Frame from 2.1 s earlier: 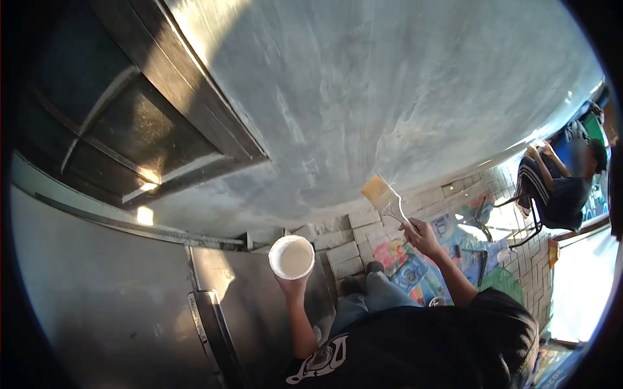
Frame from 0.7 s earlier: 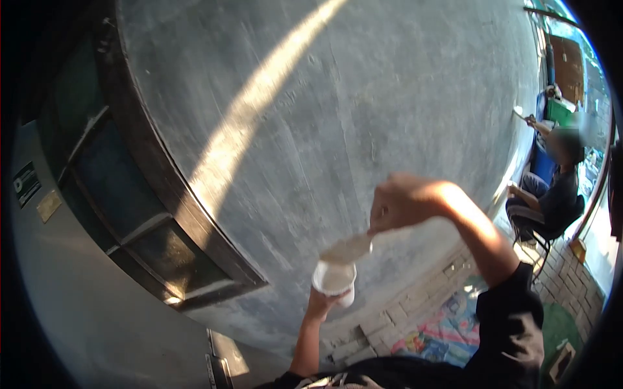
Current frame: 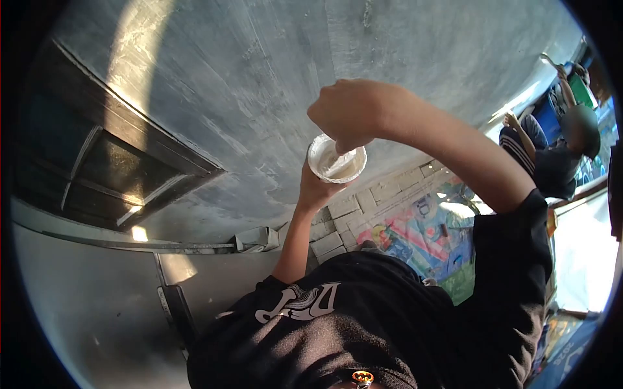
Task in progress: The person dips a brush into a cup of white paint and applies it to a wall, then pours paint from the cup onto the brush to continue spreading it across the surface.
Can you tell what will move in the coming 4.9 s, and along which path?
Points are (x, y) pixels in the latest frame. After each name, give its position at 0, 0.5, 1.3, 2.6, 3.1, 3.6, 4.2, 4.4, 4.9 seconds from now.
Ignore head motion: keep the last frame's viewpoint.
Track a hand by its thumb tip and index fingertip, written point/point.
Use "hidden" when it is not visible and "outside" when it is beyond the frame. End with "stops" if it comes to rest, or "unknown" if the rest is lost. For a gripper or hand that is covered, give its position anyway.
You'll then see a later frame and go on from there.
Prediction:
white plastic paint cup: (336, 161) (350, 141) (366, 123) (313, 83) (245, 119) (239, 116) (231, 119) (234, 119) (240, 125)
wide white paintbrush: (336, 159) (362, 120) (413, 106) outside hidden hidden outside (366, 27) hidden
left hand: (355, 179)/(334, 144) (369, 160)/(346, 128) (393, 129)/(364, 99) (342, 90)/(304, 69) (270, 125)/(245, 104) (258, 126)/(241, 103) (247, 128)/(233, 107) (250, 130)/(234, 109) (254, 137)/(240, 117)
right hand: (343, 142)/(352, 131) (386, 99)/(393, 93) (457, 126)/(455, 106) outside unknown

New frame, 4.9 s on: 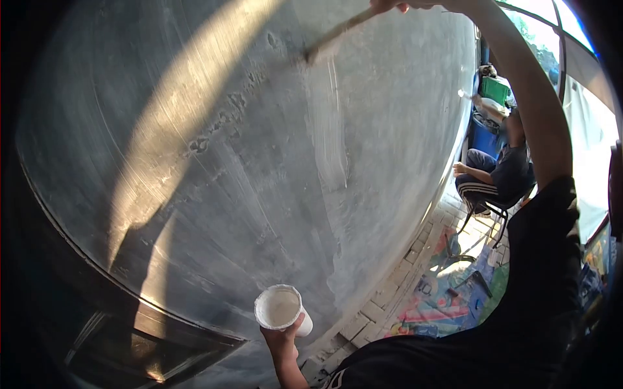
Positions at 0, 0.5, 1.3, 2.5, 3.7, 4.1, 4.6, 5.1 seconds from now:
white plastic paint cup: (281, 309) (288, 311) (290, 312) (284, 326) (312, 318) (330, 326) (334, 331) (323, 322)
wide white paintbrush: (341, 29) (342, 33) (373, 175) (357, 256) (350, 291) (359, 303) (353, 285) (362, 295)
left hand: (303, 317)/(275, 300) (312, 318)/(280, 300) (307, 318)/(278, 303) (299, 328)/(271, 313) (325, 325)/(294, 309) (341, 329)/(311, 321) (342, 335)/(315, 324) (331, 324)/(302, 315)
right hand: (385, 9)/(382, 8) (382, 63)/(380, 53) (388, 209)/(391, 200) (362, 261)/(362, 267) (364, 299)/(364, 306) (363, 308)/(368, 315) (357, 292)/(360, 302) (374, 302)/(371, 307)

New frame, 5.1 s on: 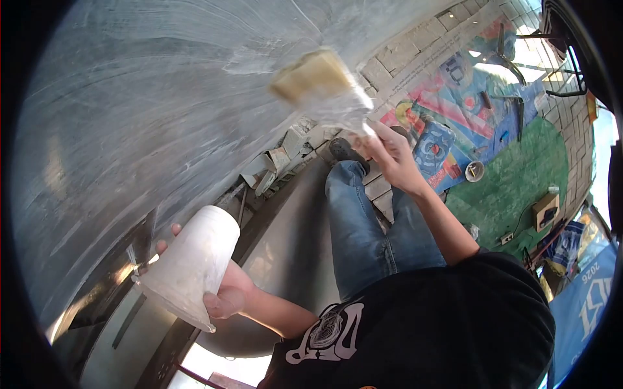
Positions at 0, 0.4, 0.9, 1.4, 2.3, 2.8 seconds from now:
white plastic paint cup: (192, 265) (191, 261) (189, 265) (164, 282) (177, 249) (189, 245)
wide white paintbrush: (336, 100) (274, 65) (331, 120) (200, 61) (319, 50) (332, 97)
left hand: (200, 296)/(143, 266) (194, 286)/(146, 259) (193, 290)/(143, 265) (168, 306)/(128, 275) (174, 274)/(131, 250) (189, 263)/(146, 243)
right hand: (363, 132)/(354, 137) (309, 88)/(311, 91) (355, 141)/(361, 149) (275, 80)/(293, 82) (340, 66)/(341, 66) (355, 109)/(359, 114)

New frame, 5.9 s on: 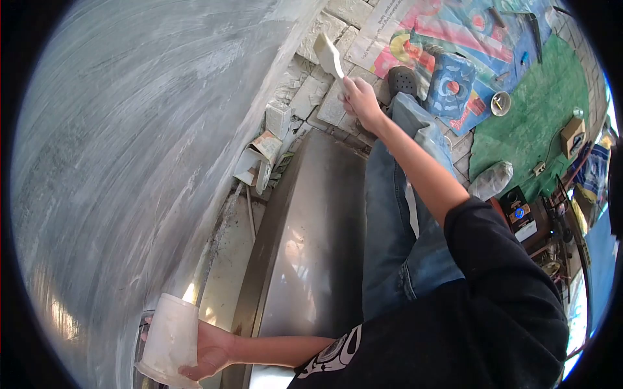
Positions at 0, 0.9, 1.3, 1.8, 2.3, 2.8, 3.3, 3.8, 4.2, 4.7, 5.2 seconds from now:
white plastic paint cup: hidden hidden hidden (179, 375) outside outside outside outside outside (183, 387) outside
wide white paintbrush: (331, 58) (314, 43) (218, 95) (321, 27) (229, 80) (309, 13) (251, 0) hidden (268, 11) (338, 18) outside
right hand: (336, 87)/(338, 87) (331, 58)/(338, 66) (253, 126)/(272, 131) (332, 76)/(342, 83) (301, 120)/(308, 106) (322, 26)/(335, 35) (346, 78)/(352, 85) unknown

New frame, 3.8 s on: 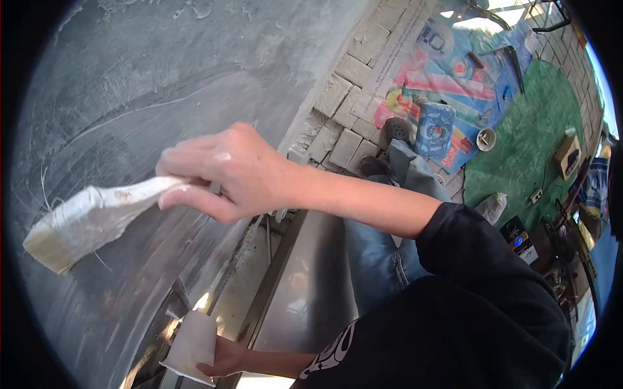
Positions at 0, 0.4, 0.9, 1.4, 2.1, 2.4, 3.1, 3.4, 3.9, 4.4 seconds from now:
white plastic paint cup: (193, 347) (190, 320) (202, 318) (205, 361) (217, 372) (211, 381) hidden hidden hidden hidden
wide white paintbrush: (101, 214) (294, 92) (340, 86) (269, 101) hidden hidden hidden hidden hidden hidden
left hand: (193, 361)/(169, 346) (190, 334)/(167, 327) (201, 340)/(199, 336) (214, 366)/(187, 355) (230, 377)/(205, 364) (225, 388)/(196, 373) unknown
right hand: (178, 189)/(182, 171) (319, 104)/(322, 102) (340, 97)/(349, 104) (281, 115)/(302, 127) unknown

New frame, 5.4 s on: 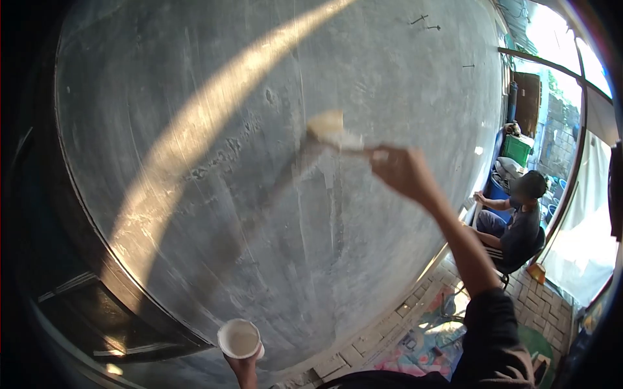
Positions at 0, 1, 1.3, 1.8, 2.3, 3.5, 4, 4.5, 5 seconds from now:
white plastic paint cup: (240, 340) (250, 344) (252, 340) (255, 343) (257, 347) (256, 358) (249, 371) (242, 383) (253, 373)
wide white paintbrush: (343, 141) (341, 240) (372, 93) (356, 235) (368, 182) (313, 208) (341, 319) (321, 235) (335, 310)
left hand: (261, 347)/(230, 331) (268, 351)/(239, 339) (271, 347)/(242, 335) (275, 350)/(247, 335) (274, 353)/(248, 338) (276, 365)/(248, 354) (270, 376)/(243, 366) (259, 388)/(234, 376) (270, 377)/(245, 366)
right hand: (376, 162)/(371, 149) (371, 249)/(365, 240) (401, 119)/(402, 106) (381, 251)/(379, 242) (392, 191)/(392, 182) (329, 241)/(332, 232) (351, 334)/(352, 326) (337, 269)/(340, 259) (345, 327)/(346, 320)

